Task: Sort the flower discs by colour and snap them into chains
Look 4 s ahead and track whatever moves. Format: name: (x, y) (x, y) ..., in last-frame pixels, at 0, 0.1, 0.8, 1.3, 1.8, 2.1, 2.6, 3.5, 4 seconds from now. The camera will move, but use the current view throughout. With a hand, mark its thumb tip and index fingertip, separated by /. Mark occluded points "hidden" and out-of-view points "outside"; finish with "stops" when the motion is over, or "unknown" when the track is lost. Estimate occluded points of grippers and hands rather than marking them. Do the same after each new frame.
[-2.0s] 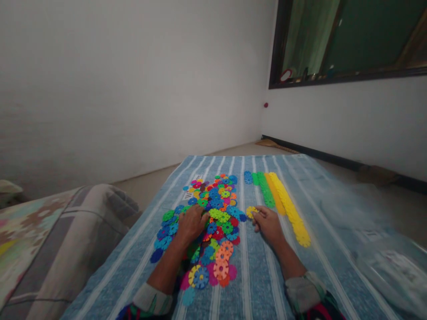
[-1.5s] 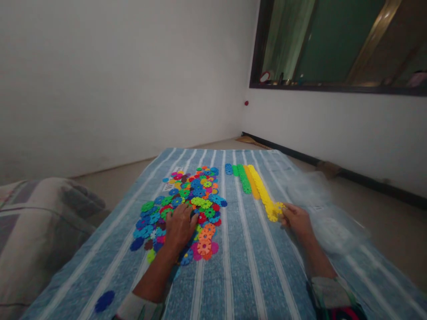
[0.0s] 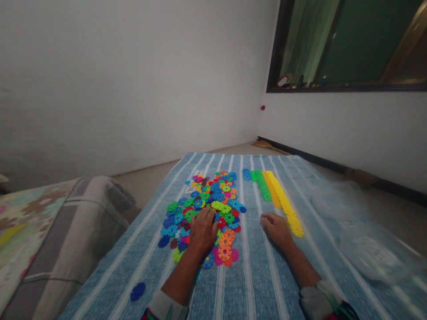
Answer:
golden yellow flower disc: hidden hidden hidden hidden hidden (226, 190) (241, 201) stops
left hand: (216, 222)/(217, 214) (216, 223)/(216, 214) (234, 197)/(233, 197) (231, 198)/(231, 195) (232, 196)/(232, 195) (225, 189)/(227, 194) (241, 200)/(241, 206) (232, 198)/(234, 198) (221, 205)/(218, 202)
right hand: (263, 218)/(259, 220) (261, 218)/(258, 220) (260, 219)/(256, 222) (260, 219)/(257, 221) (260, 220)/(257, 222) (260, 220)/(257, 222) (251, 207)/(251, 207) (243, 200)/(246, 205) (243, 200)/(246, 204)

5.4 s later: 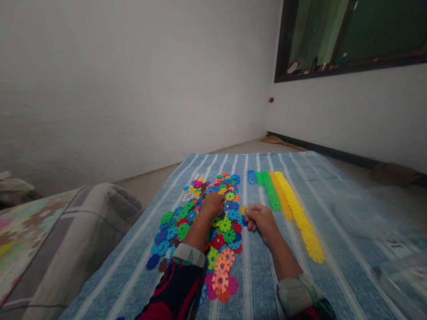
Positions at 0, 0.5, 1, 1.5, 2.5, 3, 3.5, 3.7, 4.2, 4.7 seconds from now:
golden yellow flower disc: (244, 211) (243, 211) (244, 210) (241, 210) (288, 210) (288, 210) (288, 212) (288, 213) stops
yellow flower disc: hidden (223, 203) (224, 203) (227, 203) (251, 209) (251, 211) (263, 222) (272, 229) (320, 241) (305, 233)
left hand: (220, 207)/(224, 204) (223, 210)/(222, 207) (224, 209)/(222, 207) (224, 202)/(222, 205) (249, 209)/(245, 205) (249, 211)/(246, 207) (259, 220)/(257, 217) (269, 228)/(266, 225) (268, 231)/(266, 233) (265, 230)/(264, 233)
right hand: (244, 210)/(248, 214) (244, 210)/(247, 214) (244, 210)/(248, 214) (243, 209)/(244, 211) (288, 207)/(285, 211) (292, 208)/(288, 208) (271, 218)/(269, 216) (278, 225)/(279, 227) (325, 245)/(322, 249) (302, 236)/(299, 235)

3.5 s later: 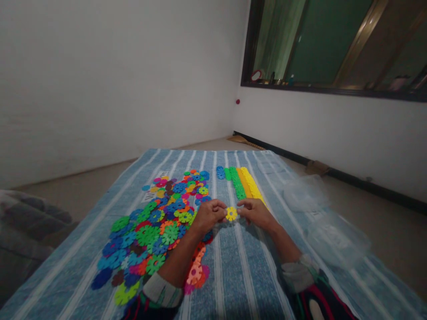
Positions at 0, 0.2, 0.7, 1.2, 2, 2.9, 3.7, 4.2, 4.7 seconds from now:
yellow flower disc: (232, 214) (239, 219) (274, 223) (264, 219) hidden hidden hidden hidden hidden
left hand: (228, 213)/(226, 210) (237, 219)/(234, 216) (236, 222)/(234, 224) (233, 221)/(232, 225) (233, 224)/(233, 228) (184, 205)/(186, 210) (173, 223)/(174, 229) (161, 210)/(166, 209) unknown
right hand: (238, 210)/(236, 209) (245, 214)/(245, 216) (278, 225)/(276, 228) (262, 221)/(260, 221) (254, 214)/(255, 216) (220, 207)/(219, 209) (221, 209)/(217, 212) stops

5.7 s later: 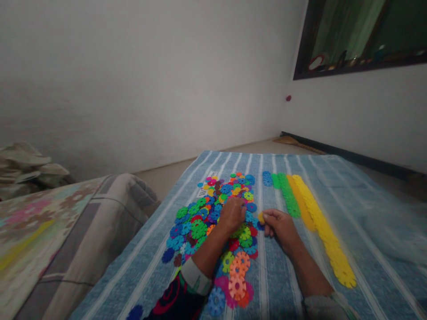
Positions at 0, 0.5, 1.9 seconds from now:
golden yellow flower disc: hidden (222, 199) (237, 204)
left hand: (244, 209)/(245, 211) (243, 212)/(241, 210) (238, 204)/(236, 209)

